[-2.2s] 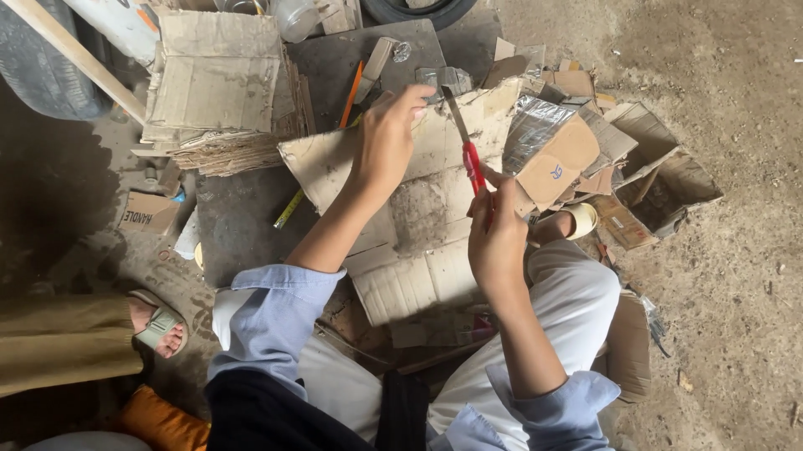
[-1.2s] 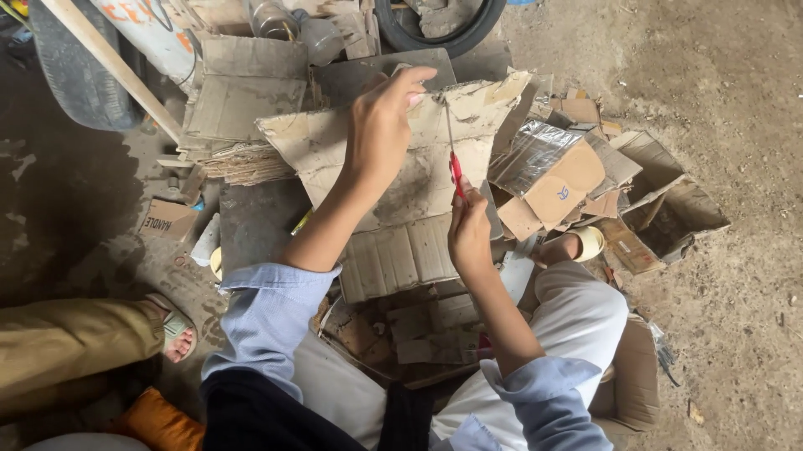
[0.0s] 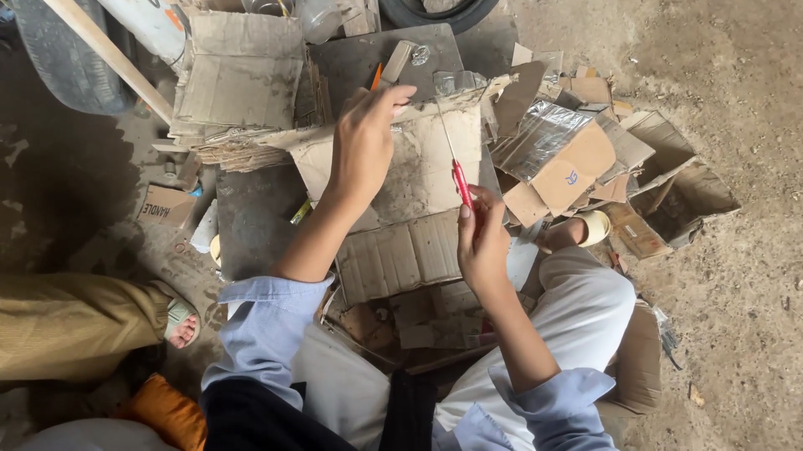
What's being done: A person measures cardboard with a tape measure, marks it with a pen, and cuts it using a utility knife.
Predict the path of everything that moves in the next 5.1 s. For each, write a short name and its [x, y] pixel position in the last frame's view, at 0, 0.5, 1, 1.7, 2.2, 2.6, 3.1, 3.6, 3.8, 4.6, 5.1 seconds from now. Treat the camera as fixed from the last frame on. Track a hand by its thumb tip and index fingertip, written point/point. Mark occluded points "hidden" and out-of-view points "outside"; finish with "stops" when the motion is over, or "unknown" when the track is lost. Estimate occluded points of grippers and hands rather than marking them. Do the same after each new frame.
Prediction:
red utility knife: [458, 173] [446, 174] [443, 162] [452, 167] [438, 144] [431, 147] [420, 148] [423, 142] [426, 138] [438, 157] [469, 198]
stained folded cardboard sheet: [408, 185] [404, 192] [407, 204] [403, 208] [407, 207] [403, 209] [396, 211] [403, 210] [402, 202] [409, 203] [418, 171]
left hand: [376, 121]/[409, 93] [394, 120]/[413, 104] [394, 124]/[412, 123] [408, 142]/[396, 145] [403, 141]/[391, 139] [402, 140]/[386, 139] [398, 137]/[381, 141] [411, 135]/[393, 145] [399, 126]/[387, 130] [395, 119]/[386, 116] [350, 89]/[335, 106]
right hand: [467, 210]/[474, 191] [461, 209]/[462, 193] [455, 200]/[456, 184] [463, 205]/[455, 175] [453, 180]/[439, 152] [444, 182]/[433, 159] [439, 186]/[427, 160] [441, 181]/[429, 150] [444, 173]/[431, 148] [444, 179]/[436, 165] [482, 222]/[478, 203]

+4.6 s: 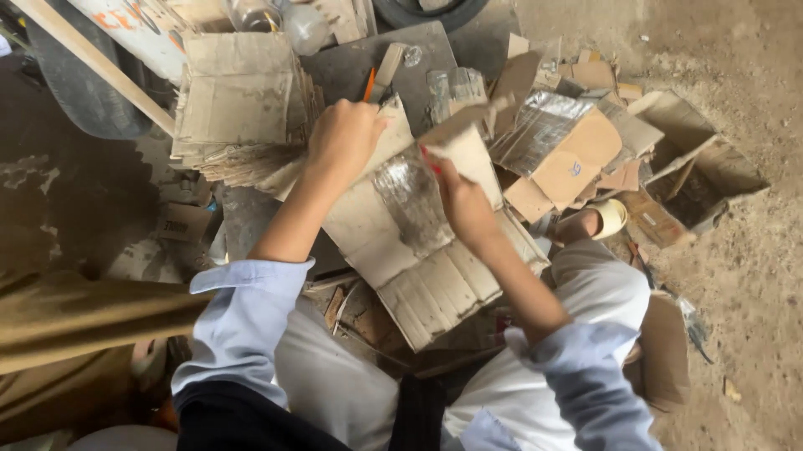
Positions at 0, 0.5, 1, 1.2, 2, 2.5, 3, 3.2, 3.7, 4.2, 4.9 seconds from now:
red utility knife: [429, 159] [464, 198] [485, 206] [475, 203] [455, 162] [467, 151] [498, 169] [498, 174] [486, 163] [488, 154] [456, 176]
stained folded cardboard sheet: [408, 207] [414, 174] [426, 129] [432, 121] [404, 141] [434, 129] [432, 111] [435, 108] [428, 116] [385, 121] [356, 126]
left hand: [384, 125]/[376, 122] [338, 99]/[325, 117] [305, 181]/[308, 184] [318, 202]/[321, 207] [269, 170]/[276, 135] [398, 116]/[398, 93] [394, 79]/[388, 87] [391, 71]/[382, 87] [395, 90]/[388, 93] [313, 74]/[289, 112] [285, 104]/[292, 108]
right hand: [437, 181]/[428, 167] [478, 222]/[473, 203] [502, 233]/[493, 219] [492, 230]/[486, 213] [471, 196]/[465, 166] [489, 182]/[479, 150] [511, 201]/[508, 175] [510, 204]/[507, 178] [497, 201]/[497, 174] [496, 187]/[494, 150] [470, 210]/[466, 180]

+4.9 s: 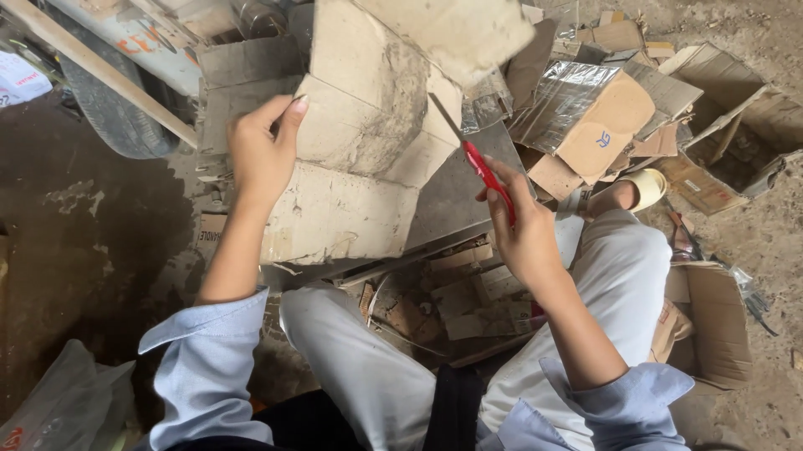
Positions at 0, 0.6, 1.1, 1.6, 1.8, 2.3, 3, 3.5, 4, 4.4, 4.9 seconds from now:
red utility knife: [477, 159] [444, 152] [415, 135] [400, 106] [392, 92] [404, 106] [401, 108] [414, 139] [412, 139] [411, 140] [404, 130]
stained folded cardboard sheet: [370, 119] [388, 120] [383, 124] [378, 125] [376, 123] [373, 132] [372, 129] [367, 134] stops
left hand: [298, 104]/[306, 108] [356, 97]/[350, 102] [359, 97]/[349, 109] [364, 95]/[351, 110] [360, 91]/[352, 103] [364, 91]/[350, 101] [363, 97]/[356, 97] [365, 94]/[354, 99] [362, 93]/[357, 86] [365, 103]/[363, 103] [362, 96]/[352, 98]
right hand: [494, 193]/[488, 161] [468, 189]/[457, 153] [440, 173]/[428, 140] [428, 136]/[402, 98] [422, 113]/[394, 87] [439, 132]/[403, 95] [432, 132]/[405, 100] [441, 164]/[424, 138] [434, 163]/[421, 139] [436, 158]/[418, 135] [430, 132]/[416, 140]

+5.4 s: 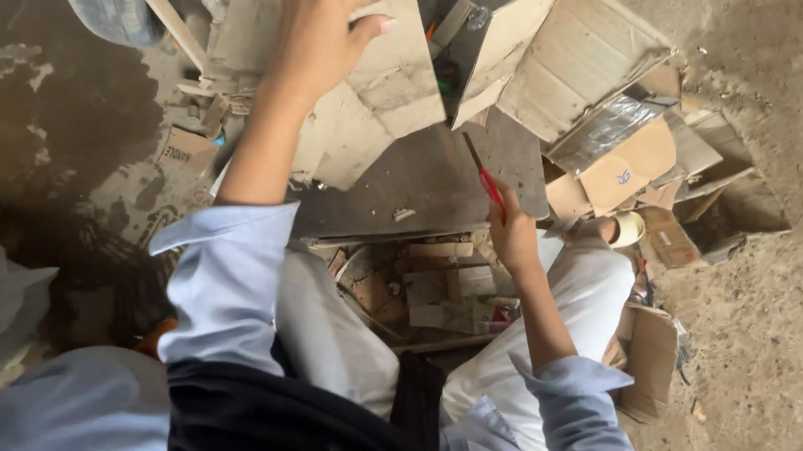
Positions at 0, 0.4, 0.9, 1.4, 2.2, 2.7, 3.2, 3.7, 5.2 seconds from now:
red utility knife: [488, 182] [490, 203] [414, 215] [409, 203] [413, 205] [412, 205] [412, 205] [411, 205] [399, 192]
stained folded cardboard sheet: [376, 120] [343, 135] [426, 178] [436, 184] stops
right hand: [495, 205]/[492, 178] [491, 233]/[494, 211] [428, 246]/[422, 218] [419, 226]/[408, 200] [427, 230]/[414, 205] [427, 229]/[413, 205] [427, 231]/[414, 206] [427, 230]/[413, 204] [418, 211]/[398, 187]

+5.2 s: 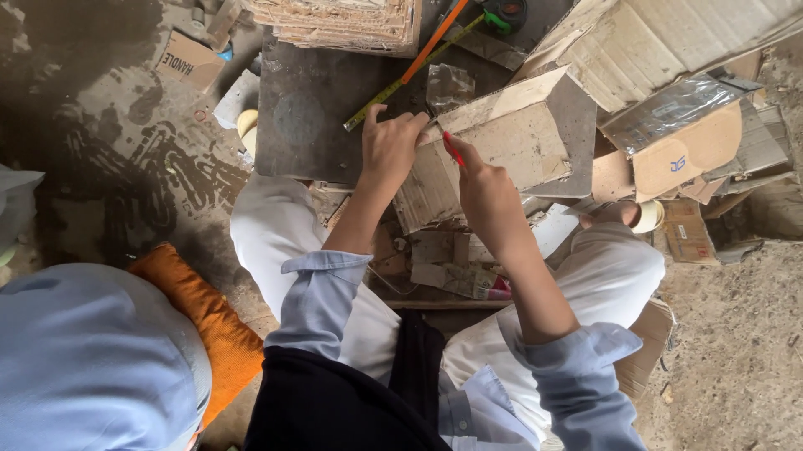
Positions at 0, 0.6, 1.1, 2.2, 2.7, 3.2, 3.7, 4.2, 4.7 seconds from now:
red utility knife: [450, 147] [443, 148] [445, 151] [446, 158] [469, 180] [538, 213] [560, 219] [526, 139] [504, 139]
stained folded cardboard sheet: [492, 142] [490, 140] [495, 136] [500, 118] [500, 118] [506, 119] [527, 100] [527, 89] [537, 96]
narrow cardboard strip: hidden hidden hidden [418, 194] [353, 108] [324, 90] stops
left hand: [423, 137]/[420, 131] [423, 134]/[418, 129] [420, 131]/[419, 120] [423, 147]/[424, 143] [323, 73]/[307, 67] [460, 72]/[458, 49] [469, 47]/[465, 52] [430, 116]/[434, 119] [466, 119]/[449, 75]
right hand: [468, 173]/[450, 141] [458, 183]/[444, 156] [463, 189]/[447, 161] [469, 193]/[451, 163] [477, 206]/[469, 178] [534, 241]/[545, 217] [554, 245]/[553, 231] [524, 180]/[535, 144] [510, 181]/[513, 145]

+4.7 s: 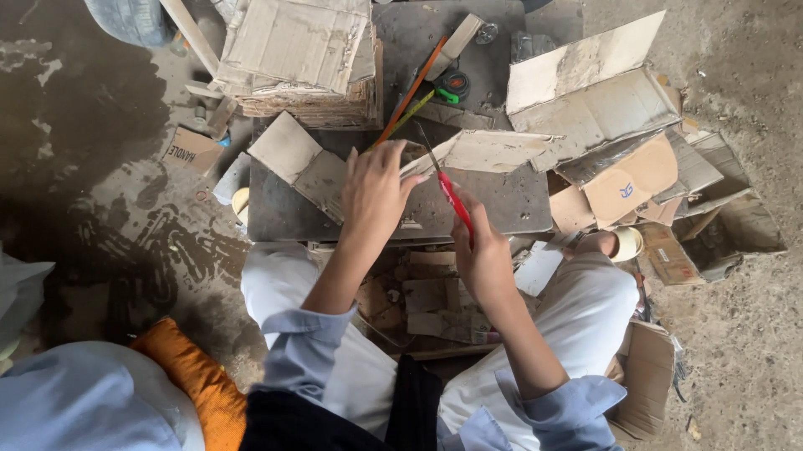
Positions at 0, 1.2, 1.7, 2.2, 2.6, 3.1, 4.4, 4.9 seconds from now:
red utility knife: [448, 189] [439, 192] [437, 192] [427, 180] [429, 190] [432, 190] [425, 183] [415, 172]
left hand: [419, 176]/[399, 144] [402, 175]/[394, 177] [395, 173]/[392, 181] [399, 175]/[394, 181] [398, 178]/[393, 184] [402, 176]/[391, 181] [389, 164]/[389, 185] [389, 168]/[384, 186]
right hand: [460, 223]/[455, 193] [458, 225]/[442, 193] [457, 227]/[441, 192] [448, 216]/[431, 183] [443, 221]/[428, 187] [454, 231]/[438, 193] [474, 232]/[432, 177] [454, 212]/[418, 171]

